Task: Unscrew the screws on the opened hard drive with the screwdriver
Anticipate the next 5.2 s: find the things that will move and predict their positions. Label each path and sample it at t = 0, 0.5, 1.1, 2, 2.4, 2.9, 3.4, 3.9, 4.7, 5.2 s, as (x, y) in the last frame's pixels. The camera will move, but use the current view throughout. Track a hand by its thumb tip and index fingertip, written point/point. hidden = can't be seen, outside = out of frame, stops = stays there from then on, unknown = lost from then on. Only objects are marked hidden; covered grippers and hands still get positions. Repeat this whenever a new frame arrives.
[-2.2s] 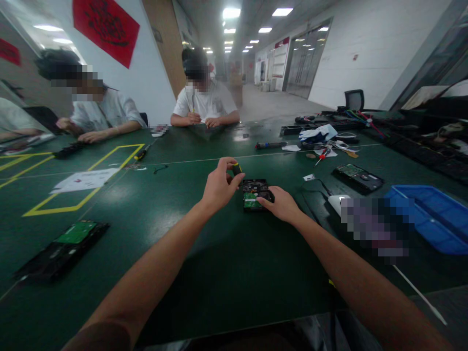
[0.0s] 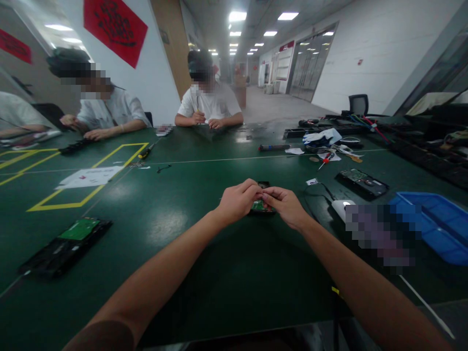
opened hard drive with green circuit board: (260, 202) (260, 202) (260, 202) (260, 202) (260, 202) (260, 202) (260, 202) (260, 202) (259, 197) (251, 197)
black and yellow screwdriver: hidden hidden (248, 188) (238, 194) (238, 195) (238, 195) (238, 195) (238, 194) (233, 193) (223, 198)
left hand: (259, 195)/(260, 193) (257, 196)/(263, 194) (252, 188)/(254, 181) (246, 192)/(243, 196) (246, 194)/(242, 198) (245, 195)/(242, 198) (245, 196)/(242, 198) (246, 195)/(242, 198) (239, 195)/(238, 195) (227, 183)/(225, 181)
right hand: (263, 196)/(260, 195) (267, 197)/(266, 195) (270, 193)/(270, 193) (261, 197)/(260, 199) (256, 194)/(255, 196) (252, 195)/(251, 195) (251, 195)/(250, 195) (252, 188)/(252, 190) (257, 186)/(270, 181) (247, 179)/(252, 181)

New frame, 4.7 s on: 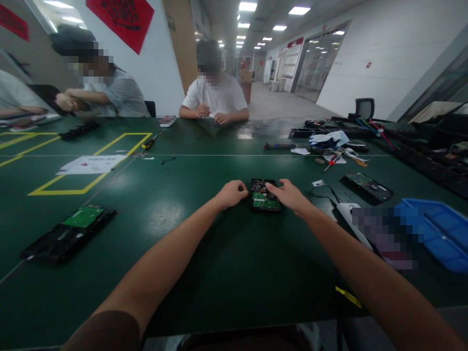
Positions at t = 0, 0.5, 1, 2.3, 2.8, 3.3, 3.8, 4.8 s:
opened hard drive with green circuit board: (265, 195) (258, 194) (259, 195) stops
black and yellow screwdriver: (241, 189) (231, 194) (221, 198) (239, 169) (245, 164) (242, 168) (244, 168) (252, 174)
left hand: (248, 192)/(246, 191) (236, 179)/(233, 177) (241, 181)/(239, 181) (246, 173)/(250, 158) (251, 170)/(253, 154) (249, 172)/(250, 157) (249, 174)/(251, 159) (259, 179)/(265, 161)
right hand: (267, 183)/(278, 179) (257, 176)/(260, 179) (256, 218)/(271, 189) (271, 215)/(271, 184) (272, 197)/(272, 186) (269, 195)/(270, 189) stops

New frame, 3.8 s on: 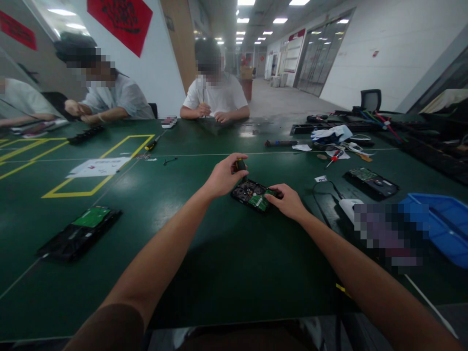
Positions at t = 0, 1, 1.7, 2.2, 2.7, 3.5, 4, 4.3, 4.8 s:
black and yellow screwdriver: (241, 168) (249, 173) (253, 177) (252, 177) (252, 177) (254, 176) (254, 175) (254, 180) (250, 177)
left hand: (247, 173)/(248, 158) (256, 178)/(262, 159) (259, 168)/(261, 161) (254, 165)/(260, 166) (258, 165)/(259, 167) (257, 165)/(259, 167) (256, 163)/(261, 166) (260, 168)/(262, 169) (254, 164)/(254, 167)

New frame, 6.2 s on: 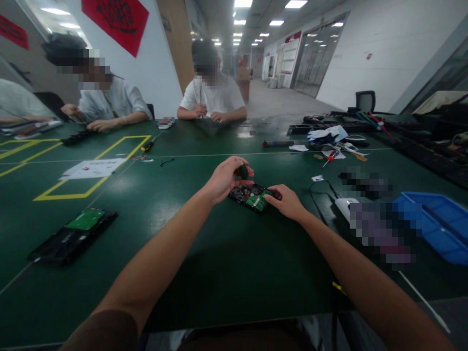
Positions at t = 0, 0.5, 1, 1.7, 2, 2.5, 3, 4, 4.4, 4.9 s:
left hand: (243, 162)/(247, 163) (251, 164)/(254, 170) (246, 164)/(248, 167) (245, 164)/(248, 167) (245, 165)/(251, 169) (245, 167)/(250, 169) (246, 163)/(248, 164) (248, 166)/(250, 167) (246, 166)/(252, 164) (253, 165)/(256, 167)

